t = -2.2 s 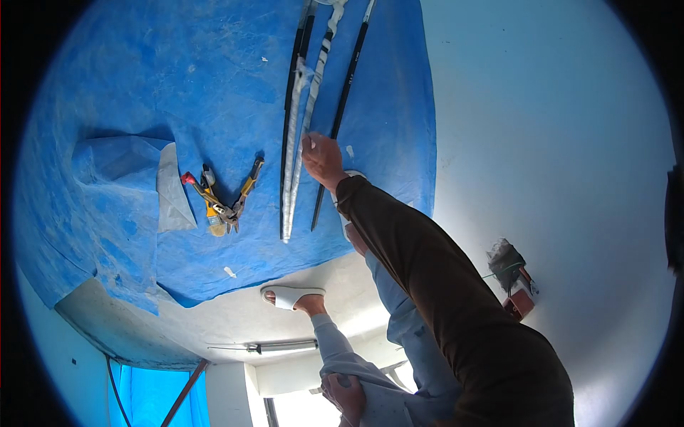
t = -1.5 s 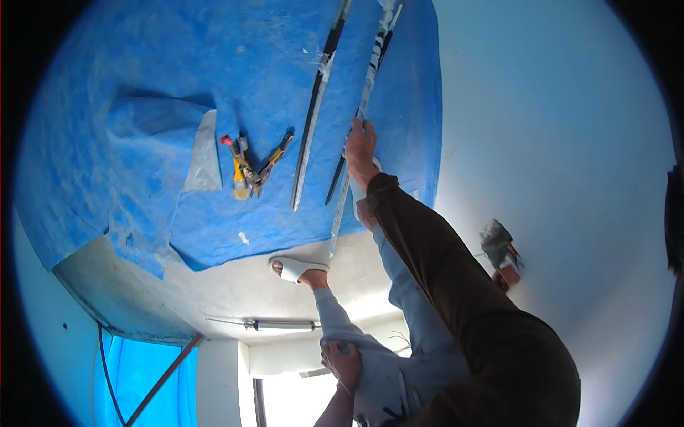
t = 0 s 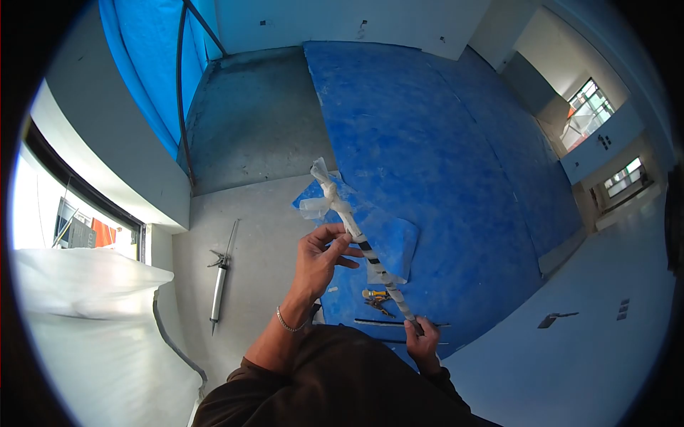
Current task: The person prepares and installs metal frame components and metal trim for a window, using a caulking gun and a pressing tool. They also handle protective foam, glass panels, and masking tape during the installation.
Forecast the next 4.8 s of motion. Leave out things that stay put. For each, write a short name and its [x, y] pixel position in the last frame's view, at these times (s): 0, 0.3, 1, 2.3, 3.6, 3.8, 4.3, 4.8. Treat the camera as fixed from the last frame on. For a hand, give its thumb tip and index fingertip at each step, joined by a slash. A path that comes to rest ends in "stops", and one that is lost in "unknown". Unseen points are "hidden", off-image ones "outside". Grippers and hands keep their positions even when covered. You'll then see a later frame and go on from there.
long black metal trim strip: [374, 262] [373, 265] [376, 255] [377, 274] [373, 284] [367, 288] [360, 293] [368, 297]
translucent plastic wrapping strip: [340, 206] [337, 207] [339, 193] [446, 254] [446, 265] [442, 263] [435, 261] [428, 270]
left hand: [347, 234]/[353, 231] [343, 236]/[348, 233] [372, 237]/[386, 241] [392, 271]/[392, 266] [393, 286]/[396, 273] [390, 286]/[392, 277] [385, 289]/[383, 277] [386, 294]/[384, 283]
right hand: [407, 321]/[413, 320] [406, 321]/[411, 320] [403, 292]/[405, 283] [482, 254]/[477, 259] [468, 277]/[473, 275] [461, 275]/[459, 275] [465, 275]/[464, 271] [450, 278]/[454, 278]

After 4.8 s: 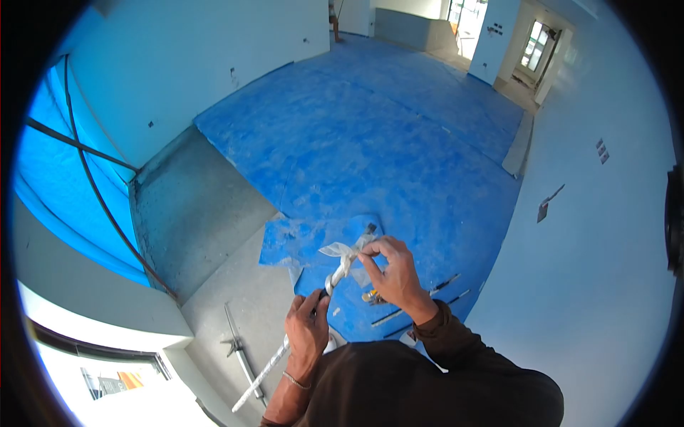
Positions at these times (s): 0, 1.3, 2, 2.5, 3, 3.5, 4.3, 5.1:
long black metal trim strip: [312, 310] [330, 326] [318, 291] [262, 272] [212, 261] [196, 264] [278, 202] [244, 220]
translucent plastic wrapping strip: [344, 259] [380, 259] [380, 250] [330, 249] [313, 220] [337, 228] [294, 247] [292, 245]
white barcode label: hidden hidden [348, 246] [280, 209] [236, 136] [247, 107] [341, 37] [196, 136]
left hand: [325, 299]/[320, 291] [357, 323]/[339, 334] [348, 289]/[328, 295] [282, 255]/[274, 266] [223, 245]/[225, 258] [207, 259]/[203, 273] [288, 212]/[282, 227] [232, 176]/[228, 201]
right hand: [364, 254]/[369, 252] [399, 233]/[397, 233] [408, 204]/[411, 210] [367, 261]/[390, 254] [399, 195]/[424, 196] [465, 184]/[482, 193] [299, 262]/[302, 245] [312, 257]/[324, 273]

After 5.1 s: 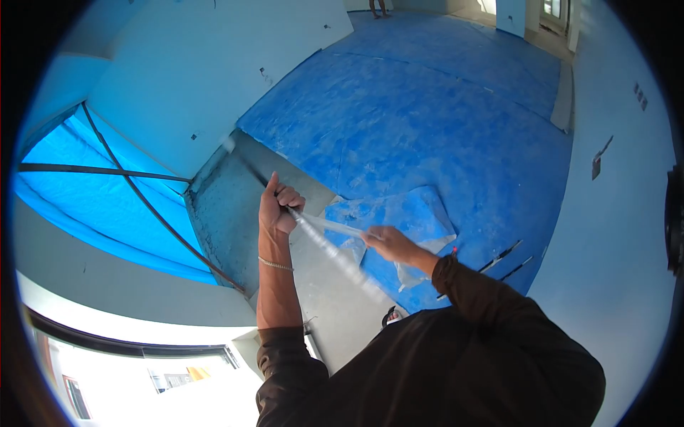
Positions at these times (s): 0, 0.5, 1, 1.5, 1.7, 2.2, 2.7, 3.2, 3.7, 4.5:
long black metal trim strip: [291, 211] [302, 225] [281, 233] [271, 226] [293, 213] [294, 223] [272, 237] [274, 240] [286, 254] [273, 263]
translucent plastic wrapping strip: [340, 228] [408, 228] [431, 223] [414, 231] [398, 225] [403, 234] [393, 256] [398, 246] [431, 213] [458, 213]
white barcode label: [230, 145] [196, 191] [184, 196] [166, 265] [178, 253] [177, 252] [158, 264] [161, 280] [169, 279] [163, 291]
left hand: [272, 174]/[273, 197] [256, 196]/[264, 213] [232, 202]/[241, 219] [217, 230]/[229, 234] [232, 218]/[247, 223] [227, 223]/[242, 233] [209, 238]/[223, 245] [202, 250]/[217, 258] [211, 254]/[224, 263] [206, 266]/[219, 271]
right hand: [360, 238]/[374, 252] [448, 220]/[458, 238] [484, 223]/[494, 238] [476, 265]/[478, 262] [404, 243]/[401, 210] [418, 251]/[419, 256] [441, 312]/[446, 310] [434, 285]/[423, 266] [445, 205]/[449, 217] [508, 195]/[516, 212]

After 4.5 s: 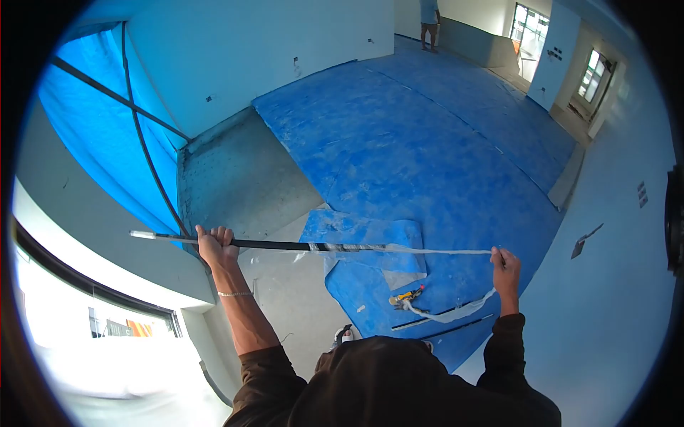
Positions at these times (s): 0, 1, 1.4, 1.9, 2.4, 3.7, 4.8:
long black metal trim strip: [262, 244] [279, 242] [280, 245] [259, 235] [211, 239] [334, 327] [334, 344]
translucent plastic wrapping strip: [444, 252] [434, 246] [431, 269] [377, 275] [431, 251] [393, 326] [393, 326]
white barcode label: [143, 235] [158, 213] [164, 207] [136, 239] [106, 183] [360, 294] [334, 329]
left hand: [194, 225]/[206, 234] [203, 209]/[213, 223] [210, 206]/[219, 223] [196, 221]/[211, 232] [177, 232]/[209, 236] [337, 324]/[335, 331] [338, 342]/[335, 350]
right hand: [495, 248]/[497, 264] [442, 252]/[438, 258] [446, 256]/[445, 264] [433, 292]/[435, 295] [433, 298]/[438, 287] [438, 352]/[433, 358] [411, 299]/[411, 294]

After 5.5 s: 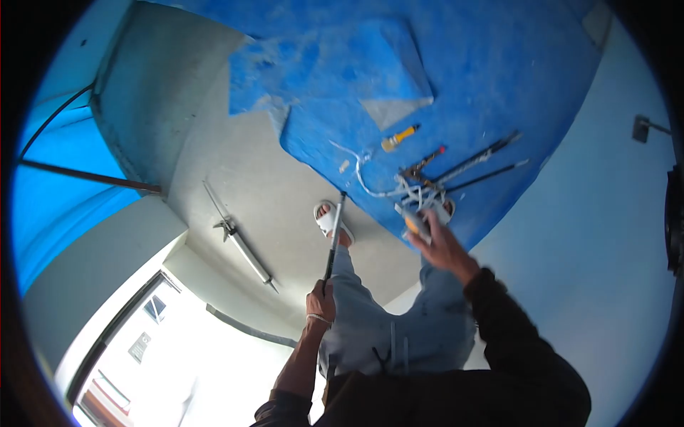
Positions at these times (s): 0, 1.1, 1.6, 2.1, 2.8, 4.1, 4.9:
long black metal trim strip: [326, 280] [274, 409] [280, 416] [265, 426] outside outside outside
yellow and grey utility knife: [414, 223] outside outside outside outside outside outside
white barcode label: [338, 222] [322, 400] [367, 419] outside outside outside [408, 426]
left hand: [329, 280]/[328, 288] [285, 424]/[291, 403] outside/[290, 410] outside/[290, 416] outside outside outside/[300, 423]
right hand: [413, 235]/[422, 215] outside outside outside outside outside outside

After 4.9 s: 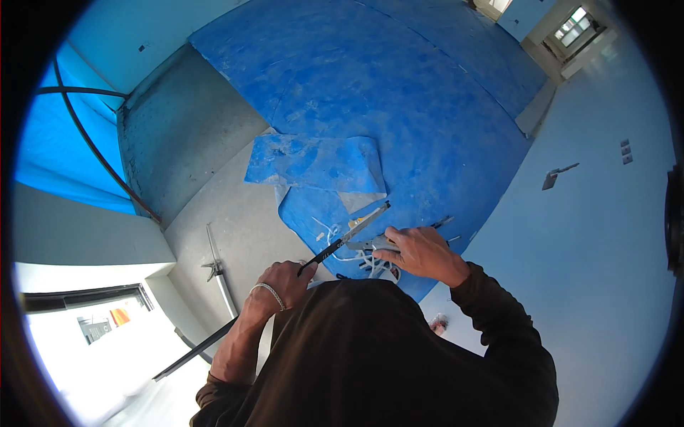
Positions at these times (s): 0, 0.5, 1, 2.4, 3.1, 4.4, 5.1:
long black metal trim strip: [286, 280] [280, 280] [287, 277] [307, 287] [324, 291] [267, 282] [325, 211]
yellow and grey utility knife: [382, 244] [399, 226] [404, 213] [395, 227] [407, 238] [484, 204] [379, 213]
white barcode label: [366, 222] [360, 224] [363, 223] [370, 236] [386, 235] [473, 202] hidden
left hand: [311, 268]/[303, 280] [305, 271]/[297, 279] [302, 276]/[303, 279] [324, 281]/[312, 294] [328, 279]/[313, 302] [272, 276]/[261, 297] [329, 211]/[331, 209]
right hand: [378, 254]/[397, 243] [400, 233]/[416, 225] [385, 223]/[398, 224] [392, 233]/[393, 220] [394, 241]/[399, 230] [475, 203]/[480, 209] [395, 261]/[402, 261]

